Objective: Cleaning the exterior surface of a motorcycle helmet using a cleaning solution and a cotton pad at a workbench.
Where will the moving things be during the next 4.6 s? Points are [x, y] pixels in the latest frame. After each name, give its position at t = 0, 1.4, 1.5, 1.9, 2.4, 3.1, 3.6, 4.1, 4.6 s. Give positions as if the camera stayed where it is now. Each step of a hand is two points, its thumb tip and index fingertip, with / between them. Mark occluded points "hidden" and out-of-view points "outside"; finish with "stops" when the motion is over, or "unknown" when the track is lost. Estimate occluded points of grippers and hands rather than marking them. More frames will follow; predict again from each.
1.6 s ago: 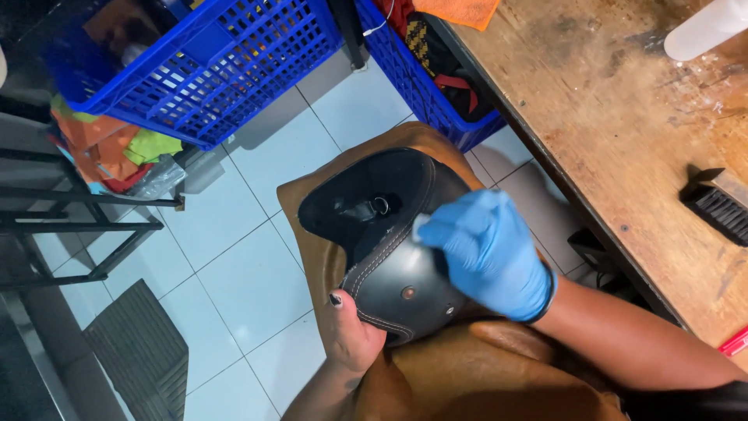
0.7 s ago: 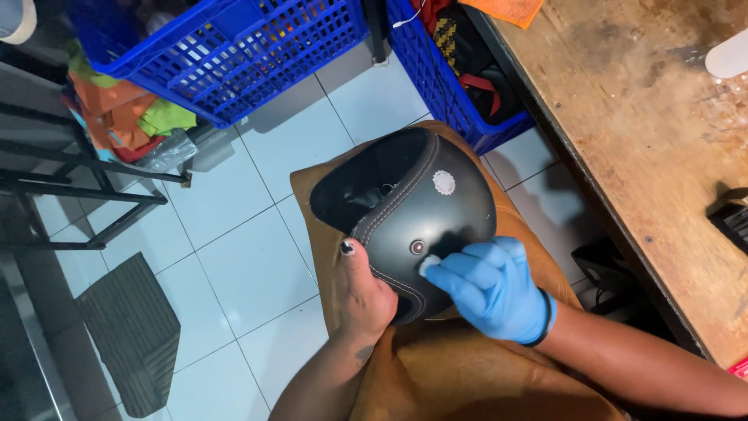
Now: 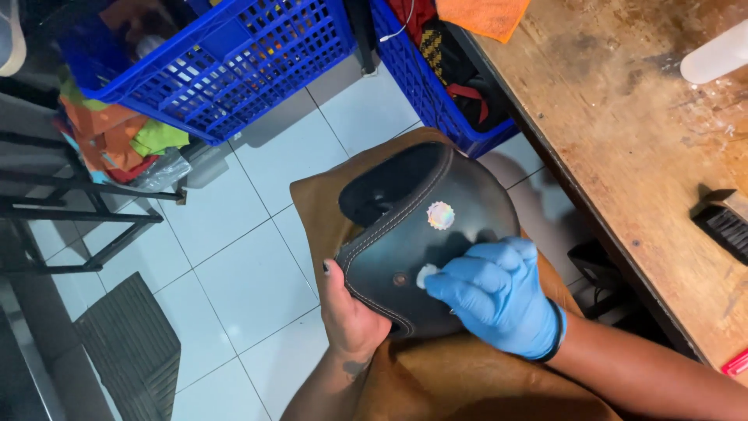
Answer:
black open-face motorcycle helmet: [423, 237] [419, 234] [415, 235] [426, 237] [445, 240] [413, 242] [414, 239] [403, 235] [412, 244]
small white cotton pad: [427, 276] [432, 283] [444, 266] [524, 209] [514, 200] [416, 304] [417, 294] [460, 234] [458, 230]
left hand: [325, 264]/[376, 235] [404, 338]/[388, 338] [402, 337]/[403, 324] [442, 332]/[437, 293] [413, 288]/[434, 244] [386, 283]/[404, 247] [385, 270]/[393, 226] [380, 267]/[385, 224] [346, 260]/[365, 217]
right hand: [437, 261]/[429, 268] [454, 264]/[437, 275] [454, 250]/[450, 262] [531, 203]/[521, 212] [511, 206]/[514, 211] [439, 295]/[426, 298] [442, 291]/[423, 288] [450, 248]/[484, 276] [454, 232]/[445, 244]

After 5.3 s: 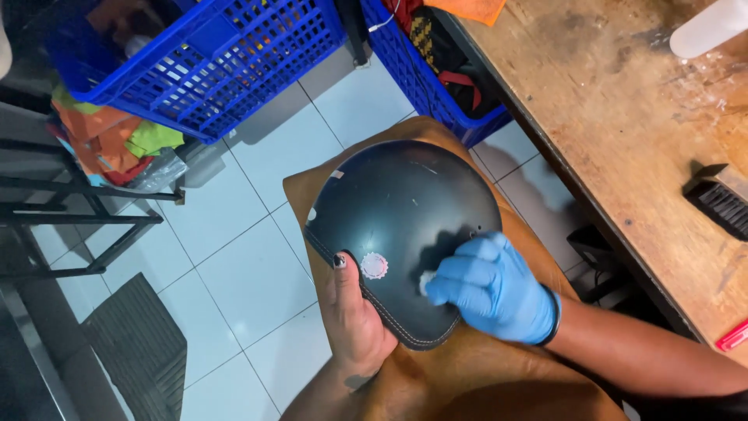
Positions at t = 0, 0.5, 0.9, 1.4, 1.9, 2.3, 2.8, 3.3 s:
black open-face motorcycle helmet: [403, 234] [401, 234] [397, 232] [399, 234] [392, 234] [388, 233] [396, 236] [405, 235]
small white cotton pad: [427, 283] [423, 282] [456, 243] [439, 264] [411, 284] [442, 255] [510, 205] [527, 216]
left hand: [338, 258]/[357, 220] [338, 258]/[360, 216] [333, 257]/[354, 218] [343, 256]/[353, 219] [332, 260]/[340, 223] [322, 258]/[337, 222] [328, 257]/[344, 222] [378, 280]/[363, 223]
right hand: [436, 266]/[437, 279] [433, 264]/[428, 277] [461, 254]/[454, 272] [445, 259]/[438, 273] [421, 269]/[421, 281] [445, 245]/[443, 258] [517, 202]/[512, 198] [536, 211]/[529, 196]

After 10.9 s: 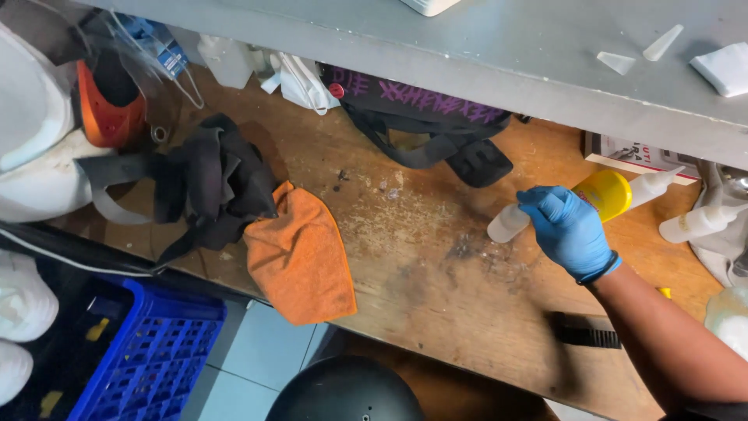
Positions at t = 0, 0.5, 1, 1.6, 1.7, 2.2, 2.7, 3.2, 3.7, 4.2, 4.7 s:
right hand: [529, 207]/[522, 206] [532, 224]/[520, 216] [526, 230]/[527, 240] outside outside outside outside outside outside outside outside

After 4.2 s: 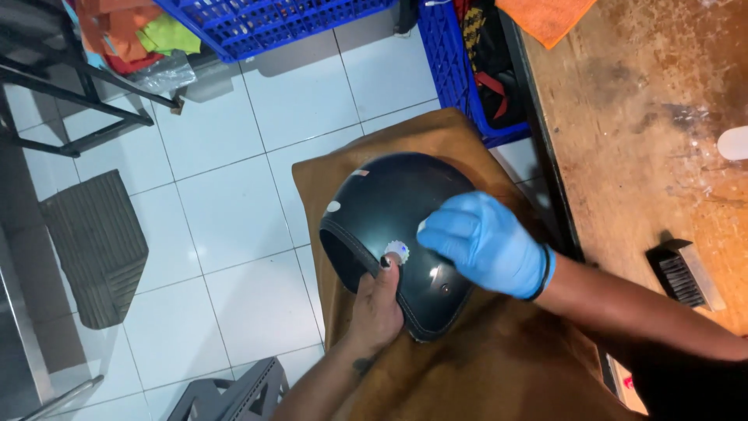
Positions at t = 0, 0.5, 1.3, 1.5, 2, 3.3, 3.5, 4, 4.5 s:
black open-face motorcycle helmet: [401, 237] [401, 241] [395, 249] [389, 249] [385, 253] [414, 263] [406, 265] [406, 249] [399, 246]
small white cotton pad: [422, 228] [428, 242] [401, 279] [395, 283] [406, 277] [450, 196] [438, 221] [425, 257] [459, 217]
left hand: [387, 258]/[406, 240] [376, 263]/[403, 244] [366, 268]/[394, 255] [367, 267]/[394, 259] [372, 274]/[402, 284] [367, 290]/[386, 266] [369, 301]/[389, 259] [351, 283]/[367, 244] [342, 263]/[348, 221]
right hand: [426, 240]/[424, 246] [431, 261]/[426, 266] [411, 277]/[412, 282] [410, 286]/[422, 290] [424, 293]/[419, 291] [449, 211]/[439, 220] [439, 232]/[432, 244] [442, 250]/[433, 253] [465, 216]/[454, 223]

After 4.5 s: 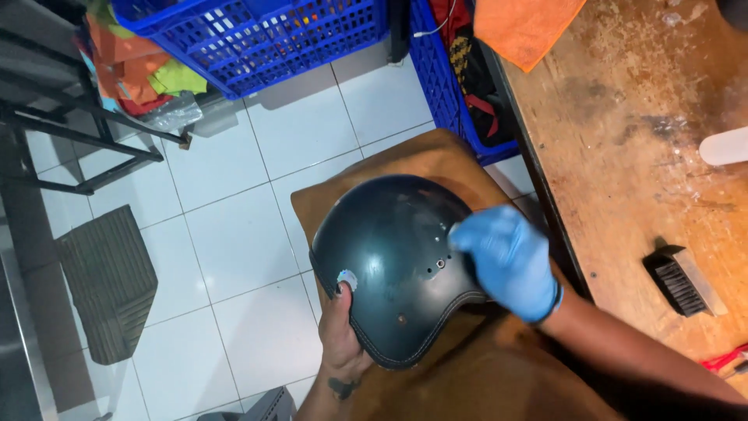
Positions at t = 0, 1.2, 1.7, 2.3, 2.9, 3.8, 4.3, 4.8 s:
black open-face motorcycle helmet: [397, 264] [382, 245] [388, 247] [391, 246] [408, 247] [402, 245] [403, 243] [394, 243]
small white cotton pad: [453, 234] [414, 244] [441, 200] hidden hidden [420, 223] [419, 227] [413, 282]
left hand: [342, 284]/[348, 243] [412, 310]/[422, 296] [421, 310]/[421, 293] [434, 325]/[415, 333] [433, 336]/[416, 336] [405, 330]/[412, 266] [379, 255]/[390, 254] [360, 263]/[370, 269]
right hand: [460, 233]/[449, 240] [430, 229]/[418, 240] [439, 213]/[429, 224] [422, 210]/[411, 216] [397, 203]/[386, 222] [422, 230]/[420, 235] [426, 245]/[422, 254] [425, 268]/[424, 274]

